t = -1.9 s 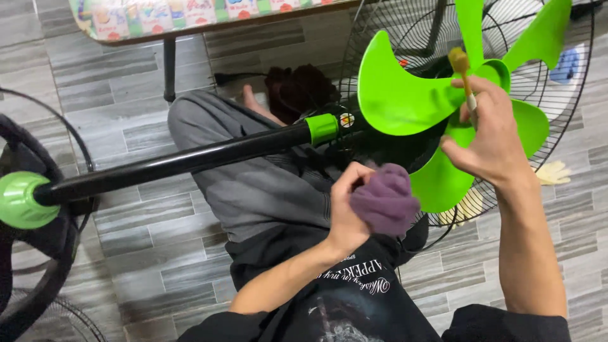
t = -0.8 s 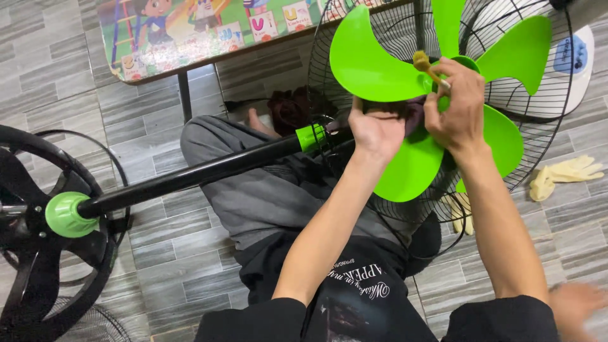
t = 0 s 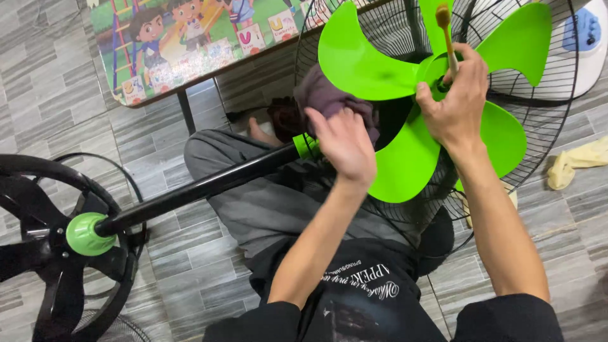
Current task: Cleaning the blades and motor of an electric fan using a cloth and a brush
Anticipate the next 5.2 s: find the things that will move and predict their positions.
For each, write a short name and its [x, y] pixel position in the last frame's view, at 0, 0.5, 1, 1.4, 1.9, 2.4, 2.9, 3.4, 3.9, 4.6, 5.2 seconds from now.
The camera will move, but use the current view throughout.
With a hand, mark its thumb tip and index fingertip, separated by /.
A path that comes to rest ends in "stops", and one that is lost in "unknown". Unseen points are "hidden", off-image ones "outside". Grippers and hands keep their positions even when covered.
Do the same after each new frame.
purple cloth: [333, 100] [319, 53] [372, 106] [352, 92] [343, 78] [366, 94] [378, 112] [356, 121] [340, 102] [341, 109] [338, 146]
yellow and white toothbrush: [449, 46] [448, 51] [452, 43] [457, 47] [455, 60] [447, 70] [441, 79] [450, 73] [479, 65] [480, 56] [483, 55]
green fan blade rotor: [442, 81] [436, 83] [436, 77] [445, 79] [447, 88] [446, 93] [442, 95] [443, 98] [449, 101] [451, 86] [450, 88]
left hand: [309, 110]/[348, 108] [280, 68]/[343, 47] [312, 105]/[373, 82] [413, 116]/[378, 120] [375, 123]/[339, 114] [410, 160]/[369, 128] [414, 190]/[388, 141] [389, 209]/[361, 159] [363, 188]/[341, 111] [322, 128]/[340, 114] [369, 173]/[380, 150]
right hand: [425, 79]/[450, 52] [421, 85]/[443, 63] [419, 81]/[446, 44] [424, 81]/[454, 53] [426, 93]/[455, 86] [445, 90]/[454, 91] [442, 94]/[452, 95] [451, 89]/[454, 94] [468, 89]/[460, 68] [463, 77]/[471, 54] [466, 75]/[467, 55]

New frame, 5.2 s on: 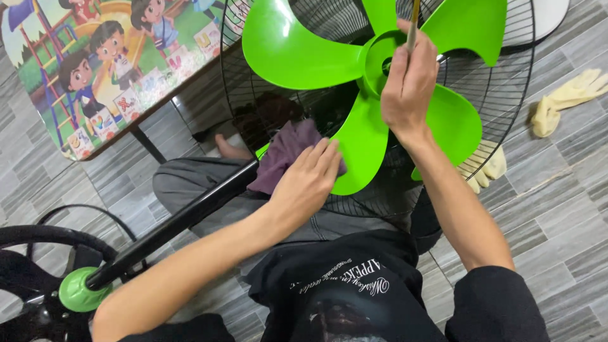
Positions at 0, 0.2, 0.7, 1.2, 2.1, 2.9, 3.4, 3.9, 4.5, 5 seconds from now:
purple cloth: [290, 154] [291, 146] [302, 149] [309, 143] [318, 150] [220, 136] [136, 153] [98, 205] [113, 182] [137, 88]
yellow and white toothbrush: [414, 21] [411, 23] [407, 41] [401, 44] [411, 44] [158, 77] outside [26, 122] [48, 141] hidden
green fan blade rotor: [389, 65] [386, 63] [383, 67] [380, 67] [387, 67] [335, 73] stops
left hand: [329, 173]/[335, 148] [340, 143]/[338, 137] [355, 184]/[363, 174] [369, 170]/[375, 161] [335, 218]/[340, 212] [178, 164]/[179, 162] [64, 200]/[60, 197] [56, 225]/[38, 218] [60, 224]/[57, 212] [74, 130]/[64, 117]
right hand: [401, 48]/[398, 24] [400, 49]/[397, 23] [397, 53]/[399, 28] [391, 54]/[397, 30] [401, 52]/[395, 50] [158, 139]/[200, 152] [13, 128]/[29, 109] [23, 181]/[32, 164] [53, 160]/[68, 149] [78, 90]/[90, 89]

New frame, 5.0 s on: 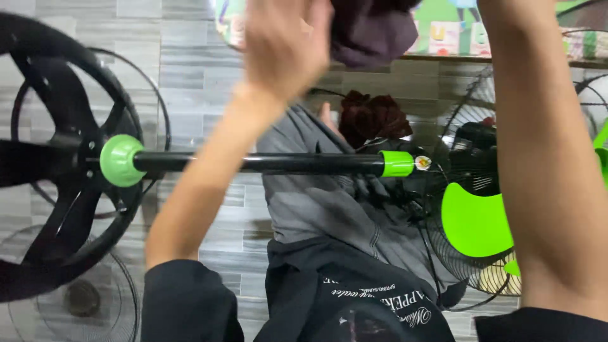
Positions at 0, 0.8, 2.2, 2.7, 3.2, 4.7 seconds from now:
purple cloth: [372, 30] [370, 15] [370, 15] [371, 16] outside [380, 17]
yellow and white toothbrush: hidden hidden hidden outside hidden [580, 315]
maroon cloth: [372, 118] [355, 104] hidden hidden [430, 20] outside
left hand: [321, 29]/[331, 12] [324, 53]/[329, 57] unknown
right hand: [383, 8]/[395, 19] [581, 78]/[553, 89] [499, 106]/[491, 113] [338, 58]/[362, 44] outside [526, 302]/[541, 280]

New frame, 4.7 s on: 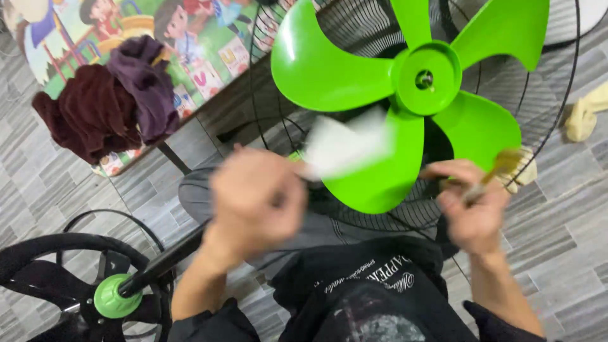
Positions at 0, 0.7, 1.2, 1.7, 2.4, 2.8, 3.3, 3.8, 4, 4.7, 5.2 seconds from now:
yellow and white toothbrush: [486, 179] [408, 201] [394, 114] [347, 159] [350, 158] [398, 140] [361, 133] [328, 171] [328, 144] [318, 157] [321, 143]
white wipe: [347, 144] [398, 182] [381, 119] [356, 136] [355, 163] [397, 146] [368, 126] [329, 152] [333, 138] [319, 153] [335, 176]
left hand: [290, 173]/[298, 166] [355, 202]/[334, 151] [352, 215]/[329, 155] [355, 205]/[322, 155] [356, 205]/[313, 173] [354, 202]/[312, 170] [356, 205]/[312, 173] [352, 201]/[310, 167] [354, 206]/[307, 162] [355, 209]/[311, 178] [353, 210]/[312, 178]
right hand: [441, 199]/[436, 171] [403, 183]/[403, 180] [393, 129]/[397, 127] [367, 168]/[366, 160] [358, 179]/[365, 176] [386, 166]/[397, 166] [367, 148]/[371, 151] [346, 176]/[339, 170] [339, 163]/[339, 160] [332, 172]/[332, 168] [339, 170]/[342, 170]

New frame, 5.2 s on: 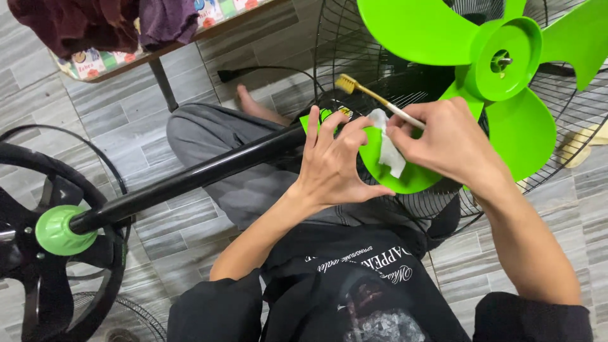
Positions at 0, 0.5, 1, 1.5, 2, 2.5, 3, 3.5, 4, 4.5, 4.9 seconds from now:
yellow and white toothbrush: [382, 103] [368, 102] [403, 116] [404, 185] [422, 130] [441, 116] [447, 150] [482, 136] [409, 133] [384, 192] [388, 195]
white wipe: [388, 144] [381, 154] [410, 133] [410, 168] [441, 117] [464, 108] [458, 137] [453, 153] [438, 106] [396, 173] [387, 174]
right hand: [395, 138]/[396, 138] [385, 137]/[388, 135] [415, 132]/[412, 124] [416, 176]/[417, 165] [442, 138]/[436, 131] [466, 113]/[466, 105] [456, 141]/[459, 143] [460, 146]/[445, 163] [440, 122]/[442, 106] [395, 188]/[390, 176] [402, 181]/[396, 175]

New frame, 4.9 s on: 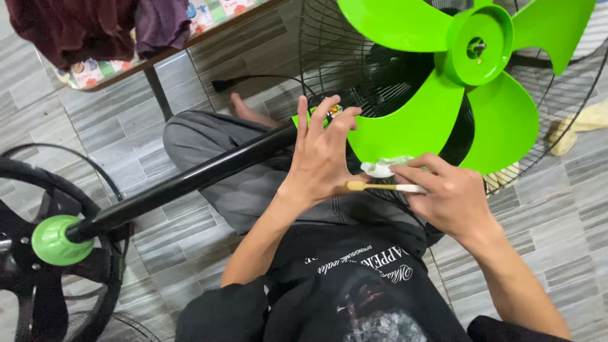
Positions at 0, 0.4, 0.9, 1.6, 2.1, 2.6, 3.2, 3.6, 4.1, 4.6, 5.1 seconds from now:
yellow and white toothbrush: [386, 187] [380, 182] [367, 188] [375, 197] [367, 193] [378, 200] [378, 189] [395, 133] [497, 110] [463, 134] [373, 127]
green fan blade rotor: [477, 47] [474, 49] [481, 47] [477, 44] [477, 53] [482, 45] [487, 44] [485, 57] [476, 67] [480, 56] [473, 45]
white wipe: [384, 167] [382, 164] [377, 157] [389, 160] [378, 157] [390, 162] [392, 146] [423, 109] [482, 103] [457, 139] [385, 125]
left hand: [386, 172]/[353, 125] [383, 168]/[356, 126] [371, 166]/[356, 130] [368, 160]/[356, 130] [375, 162]/[355, 132] [376, 163]/[355, 129] [379, 165]/[356, 126] [381, 164]/[362, 113] [384, 164]/[362, 113] [382, 165]/[358, 111] [378, 163]/[351, 111]
right hand: [399, 173]/[393, 168] [400, 177]/[387, 167] [406, 171]/[384, 160] [407, 172]/[390, 159] [402, 174]/[380, 156] [416, 179]/[387, 157] [421, 169]/[398, 140] [432, 146]/[418, 115] [459, 122]/[458, 107] [433, 154]/[424, 149] [399, 143]/[392, 119]

